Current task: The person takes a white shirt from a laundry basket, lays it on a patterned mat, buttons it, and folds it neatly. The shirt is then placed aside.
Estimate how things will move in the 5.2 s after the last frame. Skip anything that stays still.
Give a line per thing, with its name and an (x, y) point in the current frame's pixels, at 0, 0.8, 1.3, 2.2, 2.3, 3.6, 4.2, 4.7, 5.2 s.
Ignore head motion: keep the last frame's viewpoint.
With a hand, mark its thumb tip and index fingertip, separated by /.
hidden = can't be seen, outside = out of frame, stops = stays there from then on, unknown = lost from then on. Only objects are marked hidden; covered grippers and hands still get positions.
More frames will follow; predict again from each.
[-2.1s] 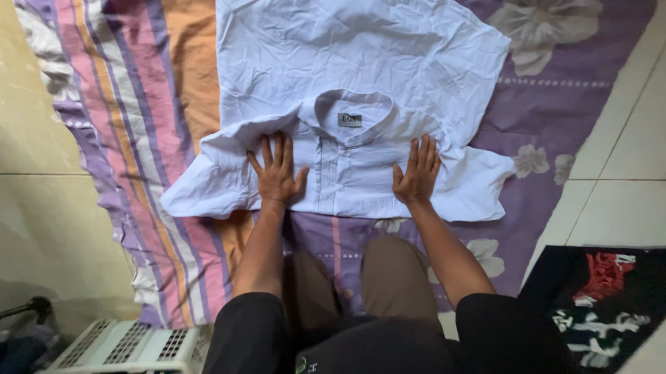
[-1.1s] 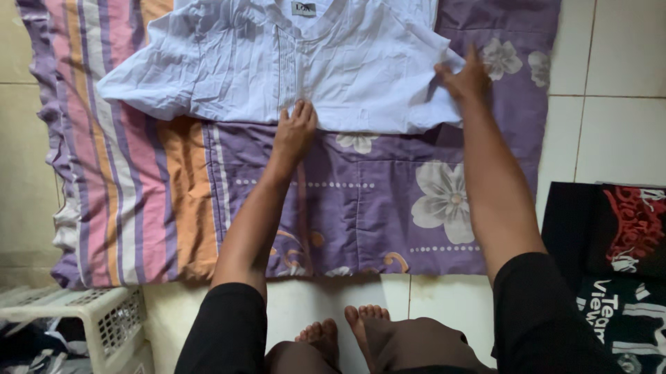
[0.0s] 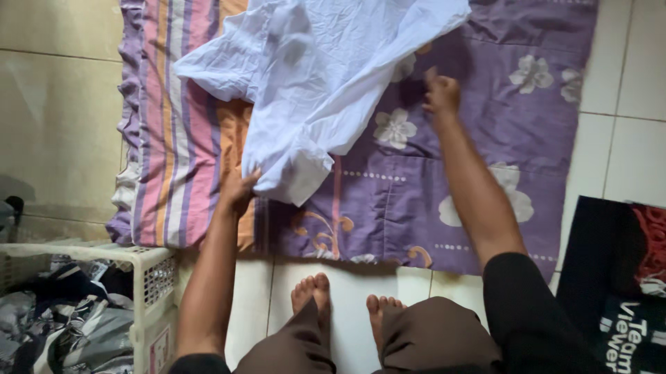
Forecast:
white short-sleeved shirt: (328, 68) (349, 60) (335, 11) outside outside (363, 109) (353, 122) (348, 127) (373, 131)
left hand: (260, 172)/(262, 164) (218, 139)/(218, 135) outside outside outside (244, 191)/(244, 183) (336, 183)/(345, 166) (327, 210)/(342, 189) (258, 188)/(231, 182)
right hand: (428, 67)/(431, 79) (513, 28)/(501, 29) outside outside outside (491, 185)/(496, 185) (450, 200)/(443, 174) (474, 220)/(473, 200) (326, 246)/(310, 222)

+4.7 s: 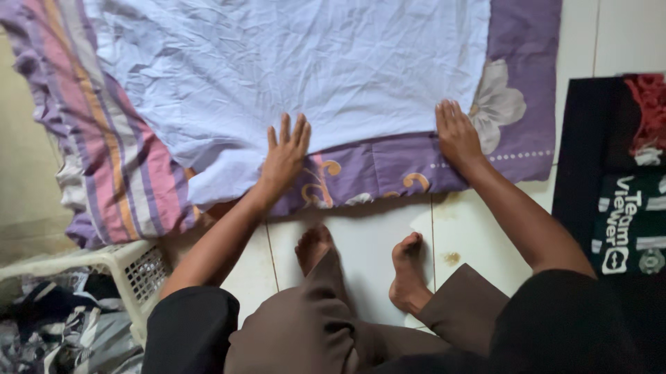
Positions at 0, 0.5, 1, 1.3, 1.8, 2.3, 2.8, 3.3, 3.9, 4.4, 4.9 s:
white short-sleeved shirt: (297, 57) (329, 50) (323, 52) (328, 55) (331, 60) (333, 51) (320, 50) (317, 39) stops
left hand: (295, 151)/(306, 124) (215, 144)/(183, 144) (235, 192)/(230, 176) (234, 202)/(237, 182) (245, 218)/(222, 190) (197, 119)/(186, 127) (162, 112)/(148, 115) (209, 90)/(177, 64) (280, 81)/(261, 47) (325, 69)/(311, 32) (191, 30)/(153, 6)
right hand: (446, 126)/(441, 105) (302, 186)/(278, 163) (286, 194)/(286, 189) (309, 168)/(301, 164) (306, 194)/(306, 195) (287, 148)/(283, 111) (272, 156)/(256, 123) (306, 77)/(313, 31) (435, 63)/(464, 30) (453, 64)/(490, 41) outside

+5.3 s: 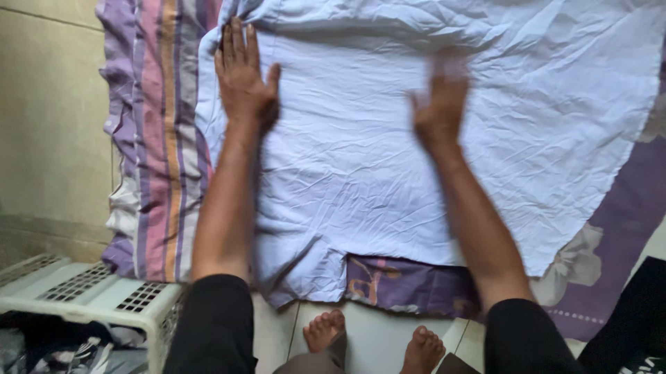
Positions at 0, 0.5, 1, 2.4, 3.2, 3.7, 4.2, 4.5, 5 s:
white short-sleeved shirt: (401, 109) (401, 109) (401, 109) (401, 109) (401, 109) (384, 73) (386, 88) (386, 81) (383, 73)
left hand: (281, 65)/(249, 26) (374, 54)/(366, 9) (380, 42)/outside (343, 31)/outside outside outside outside outside outside
right hand: (406, 93)/(436, 55) (386, 60)/(397, 19) (451, 52)/(477, 8) (390, 39)/outside (375, 21)/outside outside outside outside outside

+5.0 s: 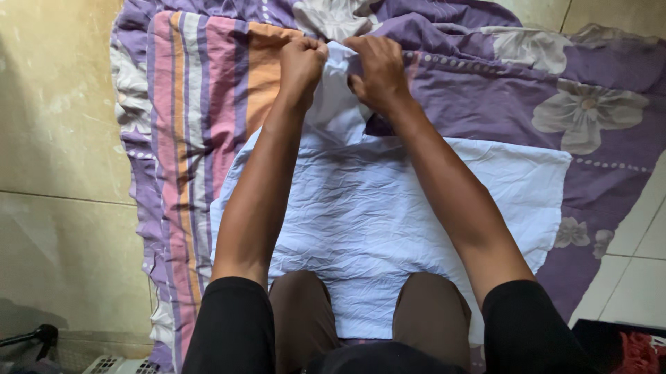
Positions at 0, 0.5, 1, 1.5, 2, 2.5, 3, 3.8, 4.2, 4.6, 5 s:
white short-sleeved shirt: (369, 218) (371, 219) (370, 216) (371, 223) (383, 204) (383, 204) (383, 204) (383, 204) (383, 204) (383, 204) (367, 209)
left hand: (324, 48)/(327, 54) (338, 46)/(353, 19) (324, 0)/(313, 6) (315, 57)/(308, 56) (286, 124)/(258, 93) (302, 130)/(270, 101) (312, 157)/(288, 128) (318, 184)/(290, 157) (312, 241)/(288, 217) (252, 293)/(225, 278) (352, 372)/(345, 347)
right hand: (351, 76)/(351, 48) (352, 18)/(354, 31) (370, 69)/(384, 64) (364, 90)/(383, 60) (318, 120)/(326, 77) (311, 65)/(311, 19) (319, 143)/(321, 102) (351, 198)/(363, 169) (357, 221)/(371, 195) outside/(295, 361) outside

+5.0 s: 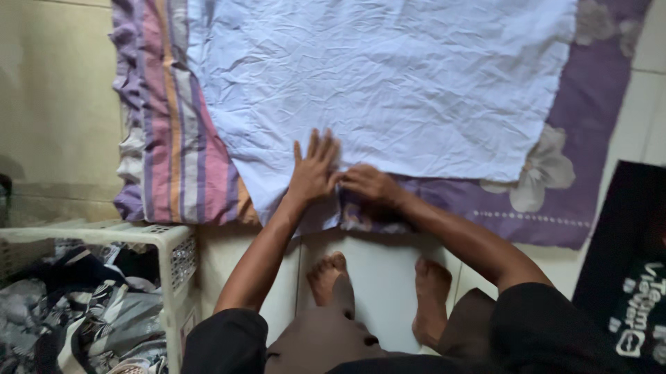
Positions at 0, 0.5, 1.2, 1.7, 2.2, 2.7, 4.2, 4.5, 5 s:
white short-sleeved shirt: (364, 78) (362, 71) (380, 48) (387, 36) (396, 38) (379, 21) (364, 17) (379, 33) (347, 31)
left hand: (342, 175)/(336, 142) (255, 157)/(269, 135) (241, 45)/(250, 40) outside (204, 60)/(198, 59) (210, 67)/(216, 76) (269, 76)/(259, 56) (322, 101)/(330, 67) (340, 94)/(358, 72)
right hand: (355, 193)/(340, 181) (511, 175)/(509, 157) (548, 111)/(548, 112) (559, 42)/(567, 46) (559, 76)/(591, 55) (255, 108)/(235, 79) unknown

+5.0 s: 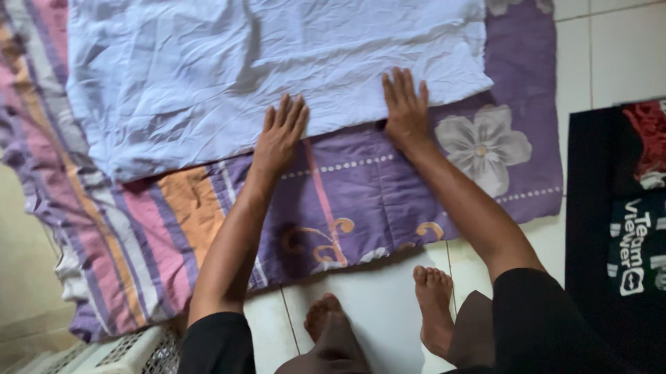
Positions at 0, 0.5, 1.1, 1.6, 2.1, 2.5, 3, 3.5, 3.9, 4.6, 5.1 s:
white short-sleeved shirt: (281, 62) (291, 57) (296, 50) (296, 50) (296, 50) (296, 50) (311, 52) (310, 69) (324, 86) (340, 106) (342, 110)
left hand: (294, 131)/(304, 104) (299, 133)/(314, 111) (342, 88)/(337, 52) (356, 92)/(338, 44) (320, 98)/(300, 63) (193, 137)/(156, 116) (166, 151)/(135, 158) (158, 143)/(173, 142) (169, 194)/(183, 196) (279, 161)/(266, 136) (230, 77)/(217, 62)
right hand: (394, 109)/(387, 76) (447, 107)/(447, 85) (351, 81)/(353, 48) (447, 52)/(476, 27) (332, 86)/(341, 46) (298, 100)/(299, 62) (327, 121)/(324, 80) (465, 107)/(461, 80) (479, 142)/(473, 124) (329, 120)/(331, 94) (282, 100)/(294, 75)

